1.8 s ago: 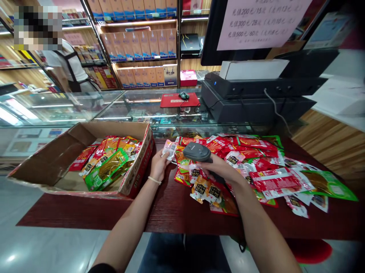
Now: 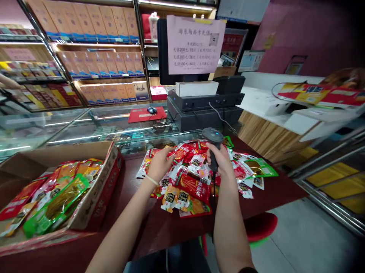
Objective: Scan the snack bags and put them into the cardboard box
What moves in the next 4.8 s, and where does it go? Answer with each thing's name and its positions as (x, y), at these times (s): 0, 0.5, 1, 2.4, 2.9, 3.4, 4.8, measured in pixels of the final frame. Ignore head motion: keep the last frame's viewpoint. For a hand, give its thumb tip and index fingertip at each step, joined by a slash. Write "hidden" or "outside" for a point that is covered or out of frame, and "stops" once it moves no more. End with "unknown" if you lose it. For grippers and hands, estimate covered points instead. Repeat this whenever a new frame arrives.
black barcode scanner: (213, 140) (217, 138) (197, 141) (173, 150) (173, 150) (196, 153) (222, 188)
red snack packet: (180, 154) (185, 152) (141, 157) (126, 149) (45, 173) hidden hidden
long red snack bag: (193, 184) (193, 184) (193, 184) (193, 184) (193, 184) (193, 184) (160, 166)
left hand: (175, 156)/(176, 150) (182, 158)/(183, 150) (142, 161)/(144, 158) (133, 160)/(134, 156) (35, 184)/(39, 171) (72, 184)/(78, 169) (158, 168)/(158, 165)
right hand: (206, 143)/(210, 147) (210, 142)/(214, 148) (191, 146)/(193, 151) (168, 158)/(174, 163) (168, 158)/(173, 166) (189, 162)/(195, 169) (213, 198)/(219, 205)

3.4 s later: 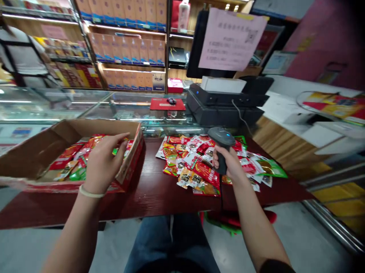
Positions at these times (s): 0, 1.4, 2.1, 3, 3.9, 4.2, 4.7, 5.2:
black barcode scanner: (221, 140) (240, 172) (204, 175) (208, 164) (230, 174) (236, 180) (230, 179) (212, 177)
long red snack bag: (206, 171) (181, 150) (171, 147) (96, 123) (103, 152) stops
small orange packet with black label: (185, 178) (185, 178) (185, 178) (185, 178) (185, 178) (185, 178) (186, 176) (170, 156)
left hand: (127, 144)/(129, 135) (182, 150)/(180, 148) (172, 148)/(168, 148) (95, 135)/(90, 122) (184, 168)/(187, 161) (189, 192)/(194, 174) (183, 183)/(191, 178) (170, 156)/(170, 154)
right hand: (215, 147)/(217, 154) (231, 179)/(234, 186) (198, 184)/(200, 173) (200, 173)/(204, 177) (222, 182)/(225, 186) (229, 187)/(233, 195) (223, 186)/(227, 193) (205, 185)/(209, 186)

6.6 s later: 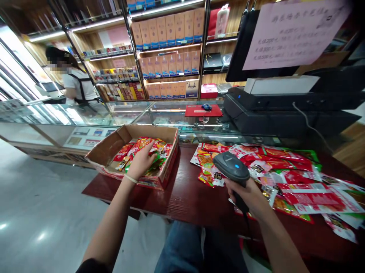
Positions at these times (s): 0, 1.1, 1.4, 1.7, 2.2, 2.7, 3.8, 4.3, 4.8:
black barcode scanner: (232, 170) (312, 201) (311, 202) (306, 191) (249, 148) (229, 160) (235, 154) (254, 149) (298, 146)
small orange packet with black label: (239, 196) (239, 196) (243, 196) (238, 200) (199, 152) (198, 152) hidden hidden hidden
white and red snack bag with clear back: (245, 181) (245, 181) (245, 181) (245, 181) (245, 181) (245, 181) (245, 181) (245, 181) (257, 193)
left hand: (155, 152)/(155, 140) (251, 201)/(239, 190) (249, 205)/(243, 194) (238, 193)/(239, 193) (202, 154)/(200, 149) (201, 153)/(198, 148) (150, 141)/(150, 134) (216, 151)/(218, 147) (246, 180)/(233, 164)
right hand: (224, 179)/(230, 183) (298, 207)/(305, 217) (298, 207)/(305, 216) (292, 197)/(299, 207) (244, 157)/(248, 160) (226, 169)/(230, 171) (228, 161)/(233, 168) (249, 156)/(251, 159) (289, 152)/(291, 158)

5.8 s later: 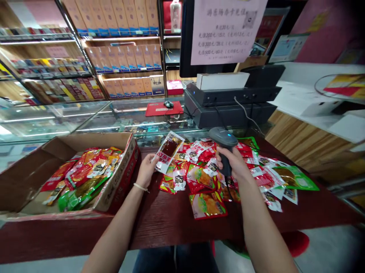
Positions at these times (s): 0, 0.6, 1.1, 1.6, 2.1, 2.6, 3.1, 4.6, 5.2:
black barcode scanner: (224, 141) (194, 155) (197, 151) (202, 149) (202, 149) (210, 145) (209, 145) (207, 146) (198, 152)
white and red snack bag with clear back: (169, 151) (164, 152) (166, 150) (109, 134) (99, 160) (91, 184) stops
small white packet with black label: (179, 180) (179, 180) (179, 180) (179, 180) (179, 180) (179, 180) (178, 176) (161, 153) (157, 154)
left hand: (161, 157)/(159, 158) (157, 157)/(158, 154) (158, 156)/(159, 152) (80, 155)/(85, 144) (100, 161)/(106, 152) (183, 171)/(181, 165) (179, 177)/(177, 171) (160, 155)/(166, 153) (159, 155)/(156, 156)
right hand: (216, 148)/(219, 152) (190, 165)/(196, 166) (193, 160)/(199, 163) (196, 158)/(201, 162) (196, 157)/(201, 162) (204, 152)/(208, 158) (204, 152)/(207, 157) (201, 153)/(205, 158) (194, 161)/(201, 165)

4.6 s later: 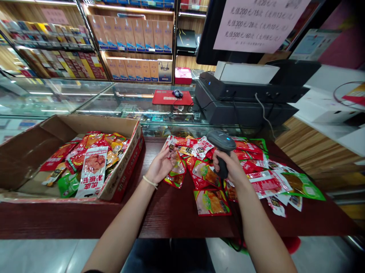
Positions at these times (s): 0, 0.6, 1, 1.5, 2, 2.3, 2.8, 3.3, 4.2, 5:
black barcode scanner: (222, 144) (211, 150) (200, 158) (198, 159) (196, 163) (199, 161) (216, 148) (229, 144) (253, 139) (194, 158)
small white packet with black label: (171, 146) (165, 146) (161, 143) (160, 148) (159, 148) (160, 147) (143, 142) hidden hidden hidden
small white packet with black label: (201, 149) (201, 149) (201, 149) (201, 149) (201, 149) (201, 149) (201, 149) (201, 149) (208, 145) (162, 145)
left hand: (169, 148)/(175, 147) (167, 148)/(163, 148) (167, 149)/(163, 146) (165, 148)/(163, 147) (152, 145)/(160, 139) (154, 144)/(161, 139) (152, 150)/(156, 140) (109, 152)/(113, 133) (206, 157)/(207, 151) (158, 145)/(159, 142)
right hand: (215, 151)/(217, 157) (207, 159)/(212, 163) (195, 170)/(200, 167) (194, 171)/(196, 165) (195, 178)/(193, 165) (195, 175)/(197, 172) (210, 158)/(214, 165) (221, 152)/(224, 159) (245, 145)/(245, 149) (191, 168)/(193, 161)

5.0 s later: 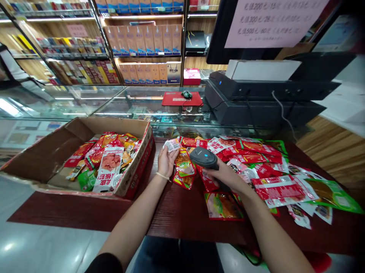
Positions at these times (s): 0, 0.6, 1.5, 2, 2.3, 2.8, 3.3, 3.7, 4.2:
black barcode scanner: (204, 159) (210, 155) (216, 154) (229, 148) (228, 147) (226, 149) (221, 149) (206, 159) (209, 158)
red and yellow snack packet: (184, 165) (184, 165) (184, 165) (184, 165) (184, 165) (185, 166) (183, 157) (179, 150) (180, 150)
left hand: (168, 146)/(169, 142) (171, 145)/(169, 139) (118, 154)/(120, 135) (189, 158)/(189, 149) (185, 165)/(180, 151) (180, 161)/(176, 154) (175, 147)/(173, 148) (178, 151)/(175, 147) (178, 150)/(176, 146)
right hand: (202, 170)/(203, 162) (206, 165)/(211, 166) (209, 163)/(215, 167) (223, 155)/(227, 161) (222, 156)/(227, 162) (220, 156)/(225, 164) (215, 158)/(219, 163) (202, 171)/(204, 165) (205, 169)/(210, 170)

